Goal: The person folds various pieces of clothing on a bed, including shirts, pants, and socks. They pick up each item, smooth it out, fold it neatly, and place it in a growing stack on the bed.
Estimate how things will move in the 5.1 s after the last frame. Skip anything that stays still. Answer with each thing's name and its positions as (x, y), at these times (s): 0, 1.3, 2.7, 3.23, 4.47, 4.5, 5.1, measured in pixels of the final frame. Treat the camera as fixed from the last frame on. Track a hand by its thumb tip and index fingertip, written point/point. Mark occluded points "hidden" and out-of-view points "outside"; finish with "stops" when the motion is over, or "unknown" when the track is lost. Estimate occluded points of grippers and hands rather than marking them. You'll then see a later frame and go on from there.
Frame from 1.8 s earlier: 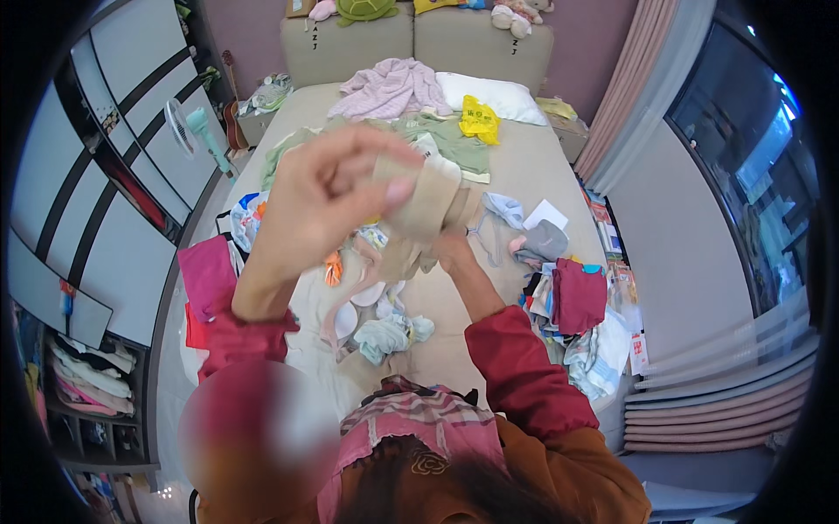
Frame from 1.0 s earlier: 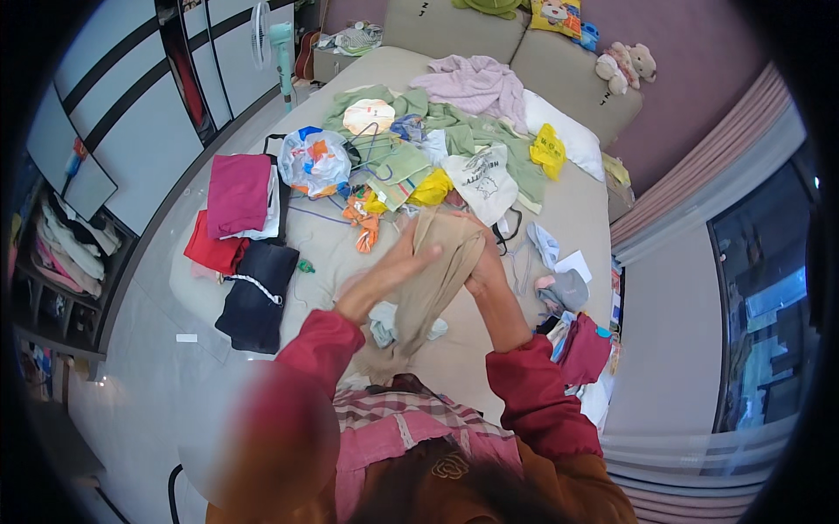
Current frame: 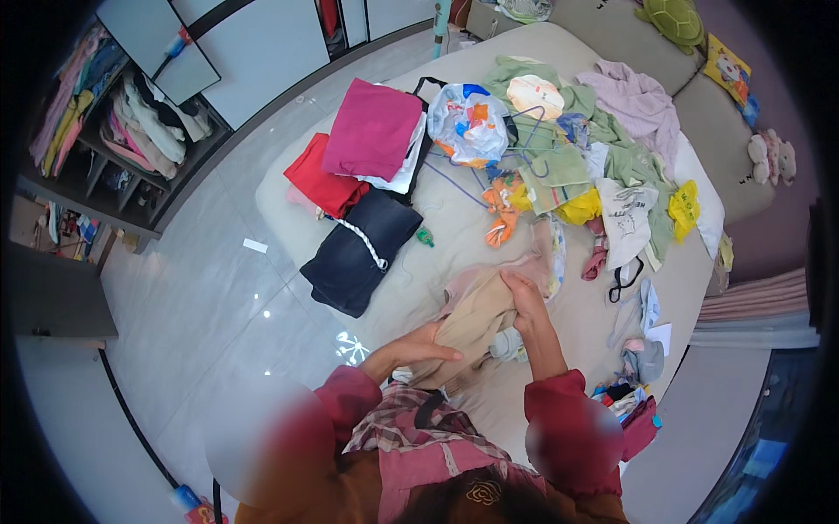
beige leggings: (472, 321) (386, 183) (383, 221) stops
pale pink bra: (492, 272) (492, 272) (519, 283) (531, 292) (423, 284) (400, 275) (345, 236)
mint dinosaur T-shirt: (506, 345) (506, 345) (506, 345) (506, 345) (506, 345) (506, 345) (486, 336)
left hand: (462, 360)/(472, 332) (369, 202)/(376, 181) (475, 288)/(478, 251) (542, 267)/(547, 267) (398, 293)/(407, 275) (375, 285)/(387, 266) (334, 219)/(328, 206)
right hand: (501, 272)/(492, 275) (414, 150)/(416, 135) (527, 294)/(523, 280) (513, 374)/(507, 358) (506, 272)/(496, 259) (508, 273)/(496, 261) (512, 351)/(531, 335)

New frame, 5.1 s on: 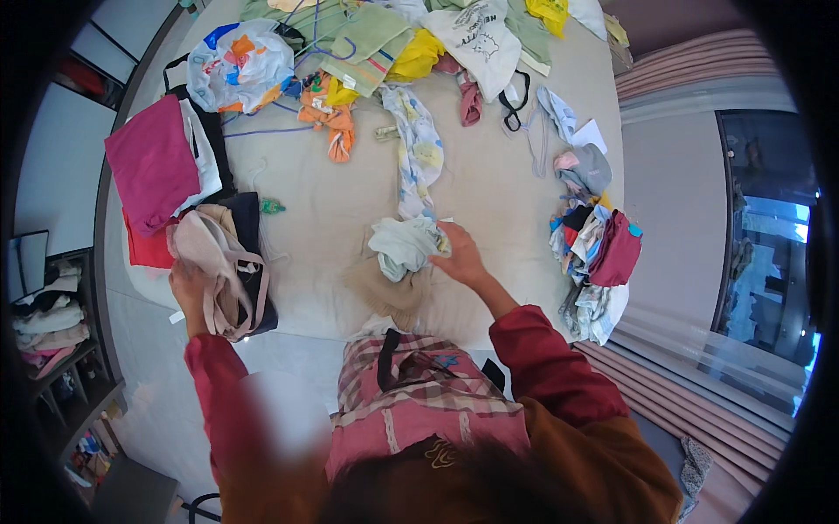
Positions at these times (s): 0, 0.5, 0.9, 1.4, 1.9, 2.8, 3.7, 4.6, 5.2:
mint dinosaur T-shirt: (404, 245) (392, 268) (407, 176) (517, 147) (553, 176) (553, 195) (460, 256) (586, 167) (456, 225)
left hand: (192, 263)/(179, 257) (377, 273)/(382, 250) (383, 108)/(409, 99) outside/(384, 2) (441, 53)/(435, 56) (459, 210)/(480, 204) (429, 217)/(434, 208) (536, 129)/(553, 123) (395, 269)/(402, 267)
right hand: (434, 252)/(443, 223) (412, 267)/(401, 253) (521, 229)/(514, 218) (662, 172)/(654, 160) (682, 180)/(683, 166) (617, 257)/(620, 248) (525, 235)/(529, 224) (652, 220)/(654, 208) (499, 307)/(494, 300)

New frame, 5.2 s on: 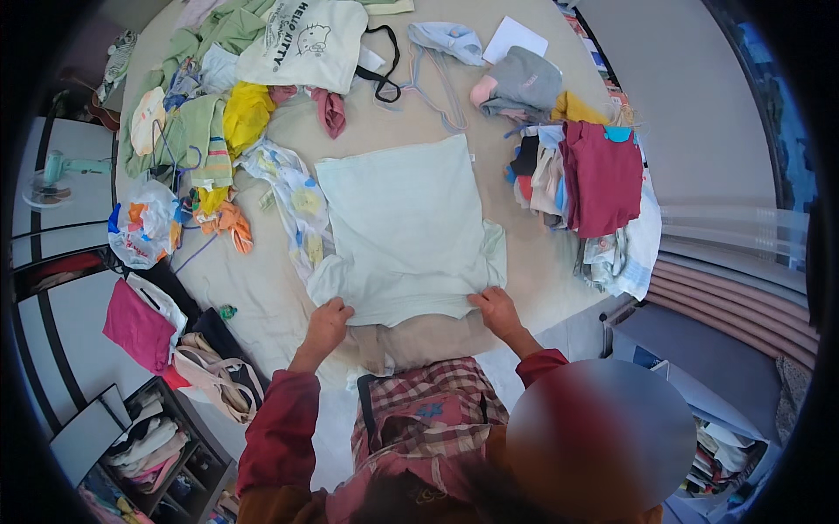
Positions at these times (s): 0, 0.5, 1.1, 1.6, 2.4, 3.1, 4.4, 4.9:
mint dinosaur T-shirt: (404, 233) (402, 236) (408, 239) (448, 219) (456, 234) (457, 234) (450, 234) (461, 231)
left hand: (343, 320)/(349, 315) (310, 293)/(295, 284) (322, 291)/(311, 282) (476, 280)/(482, 257) (412, 195)/(438, 190) (421, 161)/(427, 140) (437, 139)/(435, 137) (444, 164)/(453, 153)
right hand: (484, 305)/(474, 301) (494, 264)/(506, 247) (474, 301)/(486, 277) (461, 281)/(466, 268) (525, 274)/(536, 264) (527, 268)/(537, 260) (524, 269)/(535, 262) (517, 264)/(539, 262)

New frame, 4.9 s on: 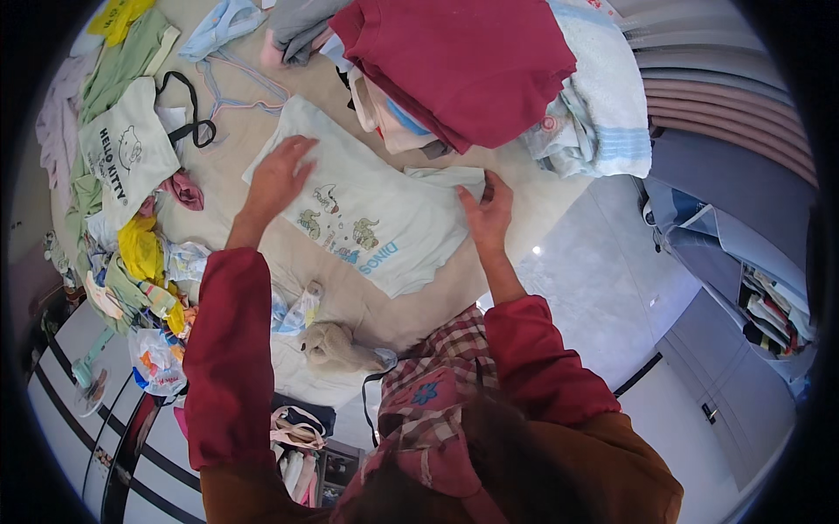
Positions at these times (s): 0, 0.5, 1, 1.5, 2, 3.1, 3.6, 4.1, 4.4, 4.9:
mint dinosaur T-shirt: (364, 203) (338, 198) (341, 195) (300, 174) (315, 154) (428, 94) (429, 51) (445, 35) stops
floral mesh laundry bag: (288, 309) (288, 309) (288, 309) (288, 309) (288, 309) (288, 309) (288, 309) (222, 292) (282, 327) (333, 341)
left hand: (298, 150)/(298, 132) (337, 223)/(357, 218) (349, 267)/(345, 248) (258, 225)/(288, 216) (290, 187)/(292, 189) (276, 166)/(362, 108) (334, 234)/(360, 226) (260, 289)/(258, 284) (427, 344)/(433, 325) (375, 343)/(375, 325)
right hand: (461, 189)/(489, 172) (420, 235)/(419, 200) (421, 257)/(432, 237) (306, 148)/(310, 146) (338, 178)/(347, 170) (509, 21)/outside outside (362, 296)/(344, 281) (322, 254)/(323, 254) (391, 234)/(359, 218)

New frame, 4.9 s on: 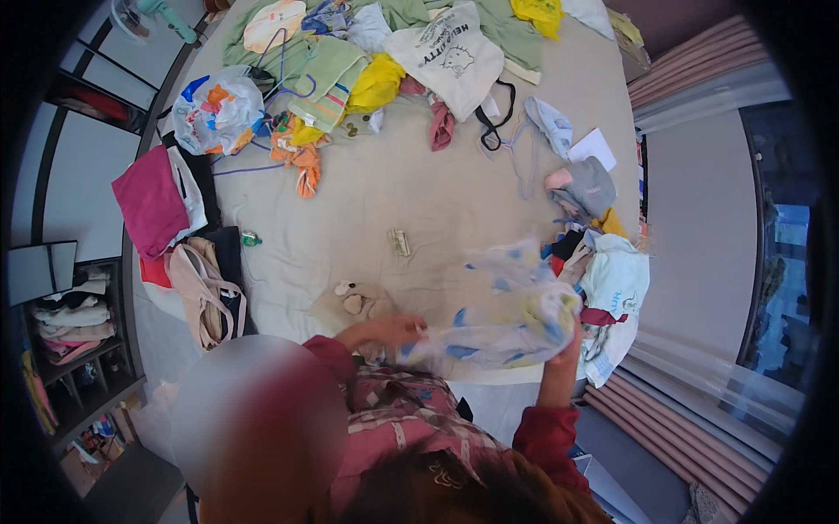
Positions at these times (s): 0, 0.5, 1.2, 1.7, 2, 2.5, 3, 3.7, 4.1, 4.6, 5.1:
floral mesh laundry bag: (505, 314) (483, 306) (459, 283) (455, 289) (457, 293) (468, 291) (467, 299) (461, 278) (460, 250) (477, 147) (458, 230)
folded banknote: (400, 242) (401, 244) (341, 263) (341, 263) (338, 266) (283, 284) stops
small green bottle: (250, 238) (250, 238) (250, 238) (250, 238) (250, 238) (250, 238) (266, 255) (263, 286) (262, 308) stops
left hand: (423, 340)/(421, 331) (399, 251)/(402, 244) (361, 142)/(362, 132) (340, 247)/(336, 239) (339, 276)/(335, 263) (287, 288)/(277, 279) (262, 257)/(266, 246) (448, 258)/(499, 192) (315, 215)/(374, 138) outside (107, 67)/(116, 39)
right hand: (570, 308)/(555, 290) (525, 303)/(523, 288) (468, 236)/(475, 226) (473, 230)/(479, 220) (475, 231)/(481, 220) (485, 227)/(487, 219) (480, 296)/(479, 286) (528, 283)/(510, 243) (664, 233)/(633, 186) (698, 178)/(706, 155) (657, 327)/(657, 313)

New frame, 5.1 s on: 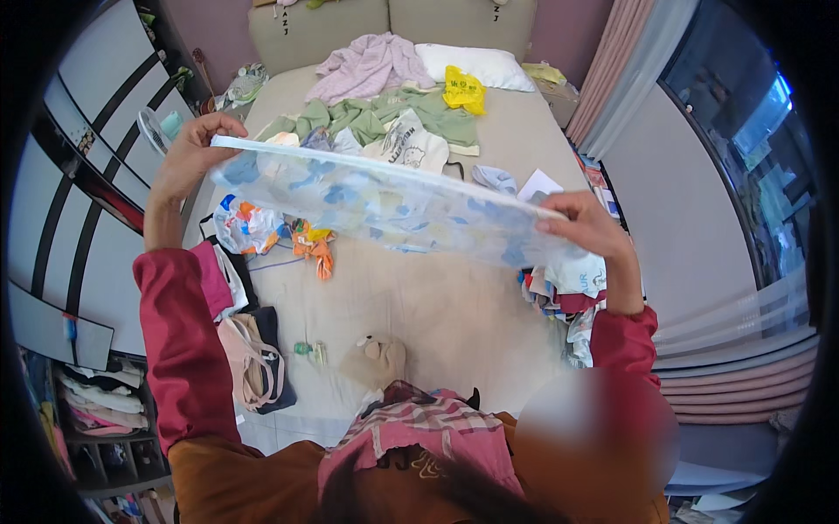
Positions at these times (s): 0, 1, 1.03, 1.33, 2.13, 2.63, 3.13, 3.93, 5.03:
floral mesh laundry bag: (391, 203) (354, 246) (326, 258) (352, 368) (394, 367) (395, 340) (384, 281) (410, 227) (404, 243)
left hand: (244, 146)/(247, 136) (126, 225)/(123, 211) (101, 254)/(95, 239) (209, 124)/(217, 111) (407, 208)/(472, 154) (374, 257)/(359, 209) (294, 287)/(281, 274) (391, 170)/(377, 165) (367, 180)/(378, 177)
right hand: (545, 227)/(543, 222) (687, 280)/(687, 262) (704, 306)/(704, 286) (565, 185)/(565, 182) (445, 245)/(435, 241) (461, 195)/(470, 166) (508, 160)/(511, 145) (414, 168)/(422, 162) (440, 193)/(440, 182)

